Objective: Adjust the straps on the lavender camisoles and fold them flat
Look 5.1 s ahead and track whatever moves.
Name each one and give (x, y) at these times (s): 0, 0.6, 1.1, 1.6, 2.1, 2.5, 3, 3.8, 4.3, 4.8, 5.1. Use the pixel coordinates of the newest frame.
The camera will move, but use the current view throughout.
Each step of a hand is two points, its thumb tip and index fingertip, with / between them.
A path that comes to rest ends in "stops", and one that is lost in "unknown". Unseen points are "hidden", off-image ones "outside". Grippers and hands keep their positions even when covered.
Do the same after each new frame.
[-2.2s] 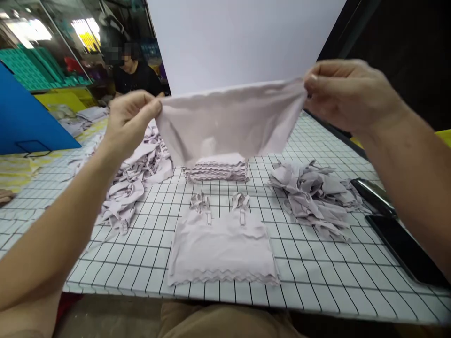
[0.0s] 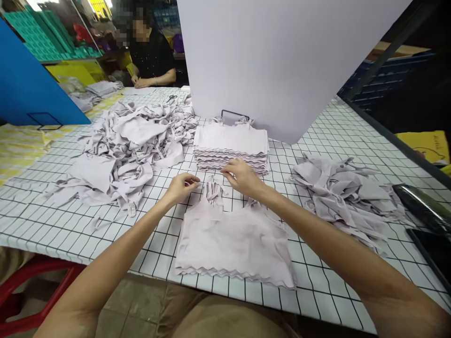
lavender camisole: (234, 238) (228, 238) (226, 250) (225, 253) (231, 240) (229, 245) (227, 245) (229, 236) (231, 241) (248, 245) (255, 253)
left hand: (200, 183)/(199, 183) (201, 168)/(203, 179) (214, 195)/(214, 197) (211, 207)/(210, 208) (215, 224)/(208, 219) (216, 223)/(212, 226) (215, 223)/(212, 226) (202, 212)/(200, 204) (249, 190)/(248, 190) (276, 162)/(272, 176) (282, 175)/(269, 173)
right hand: (224, 172)/(220, 175) (207, 182)/(203, 185) (208, 190)/(205, 187) (212, 205)/(197, 201) (225, 195)/(224, 194) (213, 216)/(214, 221) (214, 216)/(215, 221) (224, 166)/(219, 166) (262, 179)/(261, 180) (288, 176)/(279, 174) (291, 184)/(281, 180)

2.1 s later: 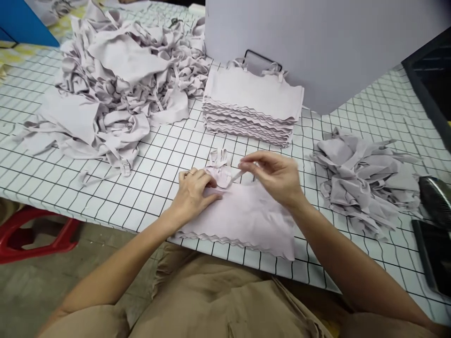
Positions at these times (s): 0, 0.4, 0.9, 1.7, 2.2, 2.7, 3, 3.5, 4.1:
lavender camisole: (240, 214) (235, 217) (233, 217) (238, 210) (235, 212) (262, 223) (274, 234) (276, 242) (283, 243)
left hand: (221, 194)/(214, 189) (222, 194)/(217, 196) (221, 193)/(217, 196) (209, 181)/(207, 171) (267, 162)/(264, 162) (324, 128)/(306, 148) (339, 146)/(312, 142) (336, 189)/(304, 175) (310, 214)/(290, 202)
right hand: (242, 164)/(241, 163) (221, 187)/(222, 192) (222, 186)/(222, 192) (245, 127)/(238, 126) (282, 151)/(279, 152) (334, 149)/(323, 145) (348, 160)/(330, 154) (334, 175)/(322, 175) (345, 171)/(322, 169)

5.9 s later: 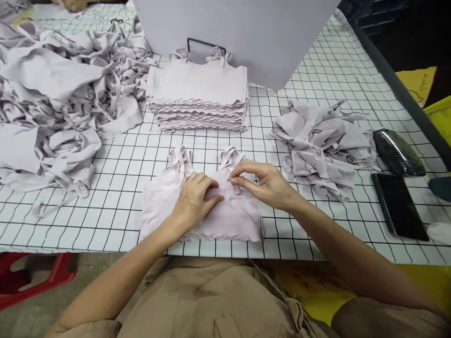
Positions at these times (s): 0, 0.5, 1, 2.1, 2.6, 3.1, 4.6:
left hand: (220, 195)/(216, 189) (222, 191)/(218, 194) (222, 191)/(218, 196) (223, 191)/(217, 194) (222, 191)/(217, 189) (202, 221)/(196, 187) unknown
right hand: (231, 179)/(230, 182) (222, 187)/(222, 192) (220, 188)/(220, 193) (225, 186)/(230, 186) (229, 136)/(229, 144) (231, 235)/(233, 194) unknown

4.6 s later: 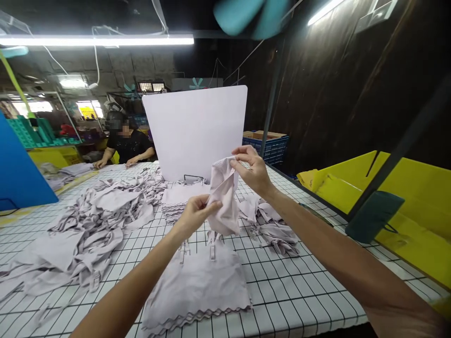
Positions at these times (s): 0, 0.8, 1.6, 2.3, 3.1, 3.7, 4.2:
lavender camisole: (225, 195) (206, 190) (193, 190) (185, 197) (194, 213) (190, 218) (199, 199)
left hand: (224, 201)/(220, 209) (170, 173)/(175, 174) (186, 174)/(184, 173) (173, 171)/(172, 170) (169, 189)/(166, 189) (172, 194)/(154, 200) (151, 201)/(150, 202)
right hand: (227, 160)/(232, 166) (231, 167)/(234, 172) (206, 177)/(198, 182) (192, 213)/(187, 209) (181, 193)/(188, 197) (215, 207)/(217, 201) unknown

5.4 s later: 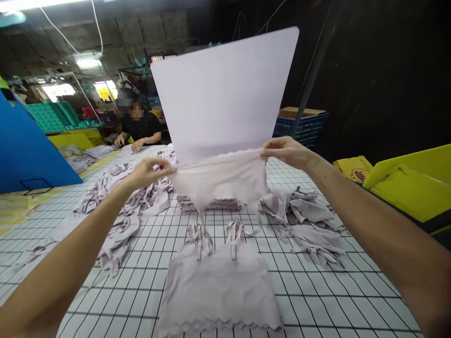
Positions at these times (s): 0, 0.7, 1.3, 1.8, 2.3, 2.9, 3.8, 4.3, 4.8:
lavender camisole: (221, 180) (213, 256) (216, 281) (218, 286) (209, 281) (209, 295) (217, 289) (213, 291) (207, 293)
left hand: (177, 170)/(172, 172) (160, 272)/(174, 269) (163, 290)/(177, 280) (187, 252)/(192, 249) (175, 227)/(177, 214) (173, 274)/(176, 269) (194, 250)/(191, 254) (186, 244)/(183, 246) (182, 247)/(194, 254)
right hand: (260, 153)/(262, 152) (262, 261)/(258, 267) (259, 267)/(271, 278) (200, 213)/(199, 217) (185, 217)/(182, 219) (190, 262)/(188, 277) (195, 256)/(198, 258) (191, 271)/(196, 275) (181, 243)/(188, 248)

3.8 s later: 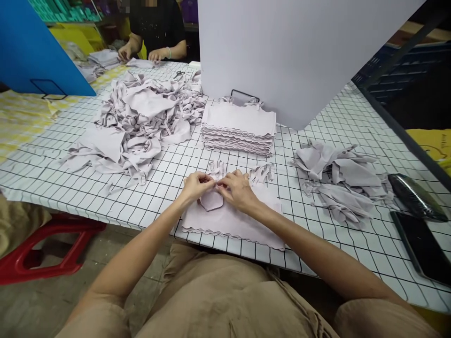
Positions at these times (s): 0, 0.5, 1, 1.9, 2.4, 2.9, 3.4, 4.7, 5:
left hand: (216, 182)/(212, 184) (211, 175)/(207, 176) (211, 175)/(220, 184) (216, 197)/(212, 193) (216, 196)/(214, 196) (216, 196)/(215, 197) (216, 196)/(215, 197) (213, 191)/(210, 186) (222, 181)/(222, 176)
right hand: (217, 186)/(218, 188) (214, 197)/(219, 201) (210, 171)/(215, 177) (219, 183)/(217, 183) (216, 189)/(216, 193) (215, 190)/(215, 194) (215, 189)/(215, 193) (215, 152)/(214, 154) (261, 153)/(260, 154)

